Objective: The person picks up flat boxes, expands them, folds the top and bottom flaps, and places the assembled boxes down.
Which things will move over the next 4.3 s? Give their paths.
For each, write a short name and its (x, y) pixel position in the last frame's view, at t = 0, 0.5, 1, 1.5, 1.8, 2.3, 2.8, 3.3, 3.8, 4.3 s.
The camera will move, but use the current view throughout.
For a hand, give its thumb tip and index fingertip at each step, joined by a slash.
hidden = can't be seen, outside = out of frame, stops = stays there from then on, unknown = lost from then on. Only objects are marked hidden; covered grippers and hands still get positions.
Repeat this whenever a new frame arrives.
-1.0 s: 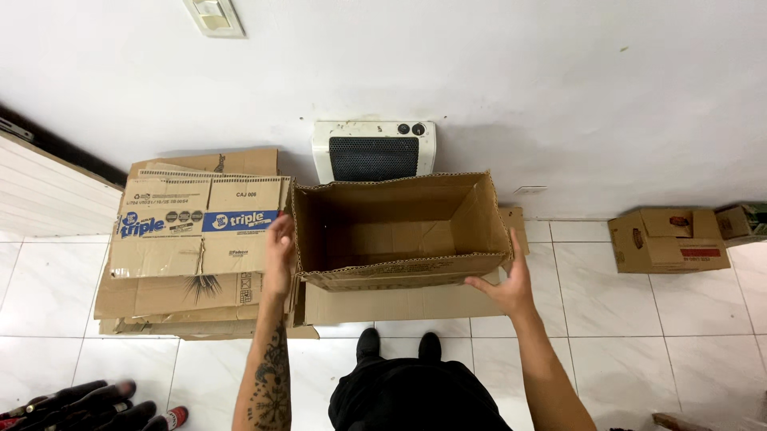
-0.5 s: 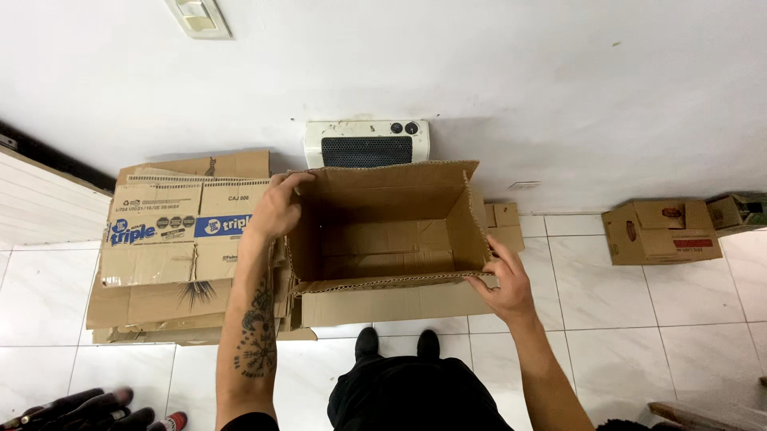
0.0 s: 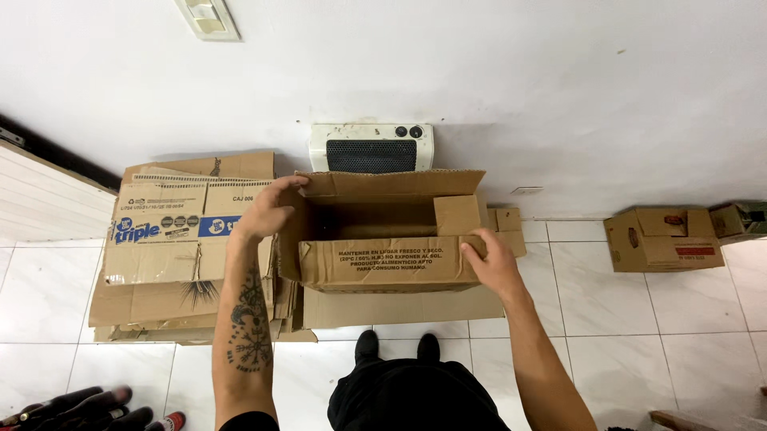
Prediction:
brown cardboard box with black print: (386, 233) (391, 233) (396, 241) (398, 244) (399, 240) (400, 244) (395, 242) (411, 241) (577, 244) (688, 259)
left hand: (286, 213)/(308, 179) (345, 203)/(336, 184) (330, 192)/(307, 188) (352, 211)/(361, 207) (400, 226)/(367, 192) (394, 229)/(369, 191) (337, 231)/(309, 215) (356, 231)/(329, 208) (522, 213)/(488, 178) (629, 223)/(584, 190)
right hand: (465, 241)/(469, 234) (435, 223)/(466, 210) (461, 212)/(468, 221) (472, 212)/(473, 226) (473, 212)/(473, 226) (445, 226)/(461, 223) (452, 237)/(485, 213) (465, 241)/(500, 225) (644, 270)/(690, 258) (764, 289)/outside

